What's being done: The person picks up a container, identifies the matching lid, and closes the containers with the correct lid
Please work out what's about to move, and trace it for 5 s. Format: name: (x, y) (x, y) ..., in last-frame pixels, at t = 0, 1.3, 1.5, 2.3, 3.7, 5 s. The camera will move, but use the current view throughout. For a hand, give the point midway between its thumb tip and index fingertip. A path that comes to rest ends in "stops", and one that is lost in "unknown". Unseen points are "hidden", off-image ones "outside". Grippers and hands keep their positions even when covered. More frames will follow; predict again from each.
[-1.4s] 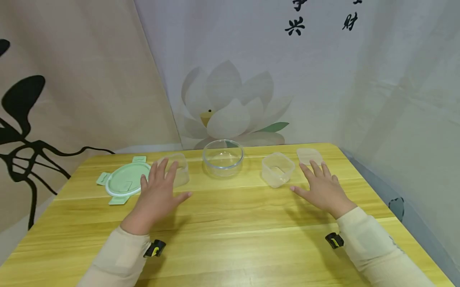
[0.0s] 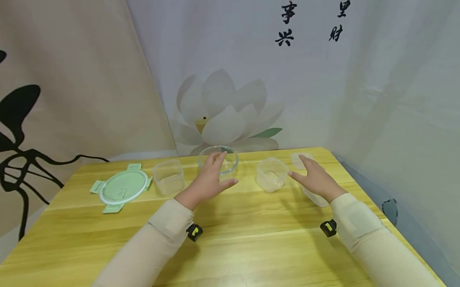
translucent square plastic container: (272, 175) (272, 175) (272, 175) (273, 175) (270, 176) (255, 179)
left hand: (227, 165) (250, 162) (251, 164) (255, 167) (255, 168) (240, 175)
right hand: (290, 163) (285, 166) (284, 169) (282, 172) (278, 172) (263, 175)

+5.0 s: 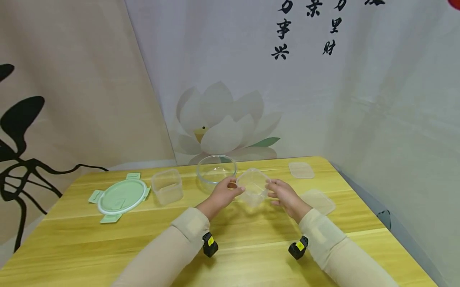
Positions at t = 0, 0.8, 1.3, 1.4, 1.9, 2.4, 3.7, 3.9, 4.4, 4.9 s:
translucent square plastic container: (253, 187) (242, 195) (236, 200) (235, 201) (232, 206) (231, 209) stops
left hand: (238, 183) (225, 192) (219, 199) (218, 200) (214, 205) (212, 208) (208, 200) (209, 196) (213, 193) (213, 196)
right hand: (261, 183) (251, 190) (245, 193) (244, 194) (241, 198) (240, 199) (242, 200) (242, 201) stops

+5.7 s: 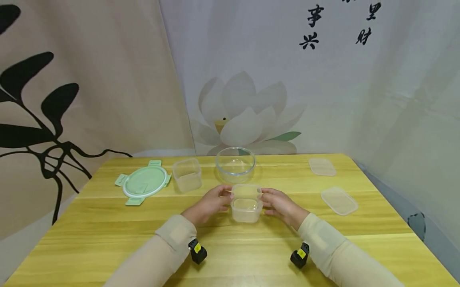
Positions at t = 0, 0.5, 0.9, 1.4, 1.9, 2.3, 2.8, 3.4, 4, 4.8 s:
right hand: (255, 194) (253, 193) (253, 193) (255, 192) (270, 185) (284, 179) (306, 177) (325, 182) (340, 188) (343, 196)

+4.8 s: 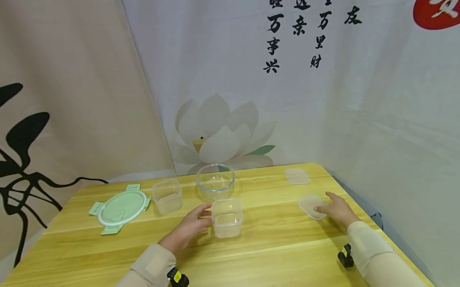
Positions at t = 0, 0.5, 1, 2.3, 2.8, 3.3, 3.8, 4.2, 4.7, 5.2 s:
translucent square plastic lid: (314, 207) (314, 207) (313, 206) (314, 204) (314, 203) (315, 202) (311, 200) (307, 198) (297, 196) (283, 194)
right hand: (316, 199) (314, 203) (313, 205) (315, 202) (317, 201) (317, 201) (314, 199) (310, 197) (298, 193) (283, 191)

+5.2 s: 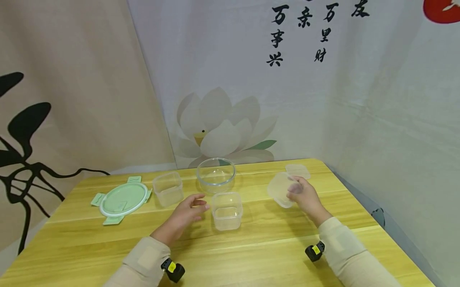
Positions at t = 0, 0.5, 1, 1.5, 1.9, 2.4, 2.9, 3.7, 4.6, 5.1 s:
translucent square plastic lid: (284, 190) (271, 187) (261, 181) (249, 178) (240, 177) (233, 181) (229, 186) (228, 189) stops
left hand: (202, 200) (198, 193) (199, 183) (208, 178) (212, 175) (217, 174) (217, 179) (212, 182) (207, 184) (209, 186)
right hand: (284, 186) (272, 182) (260, 179) (249, 176) (242, 177) (235, 180) (233, 186) (232, 189) (239, 183) (240, 181)

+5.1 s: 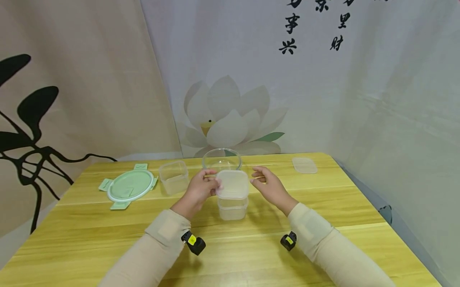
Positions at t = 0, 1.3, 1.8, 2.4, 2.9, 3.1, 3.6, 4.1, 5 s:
right hand: (246, 173) (240, 178) (239, 180) (239, 180) (239, 181) (239, 182) (238, 181) stops

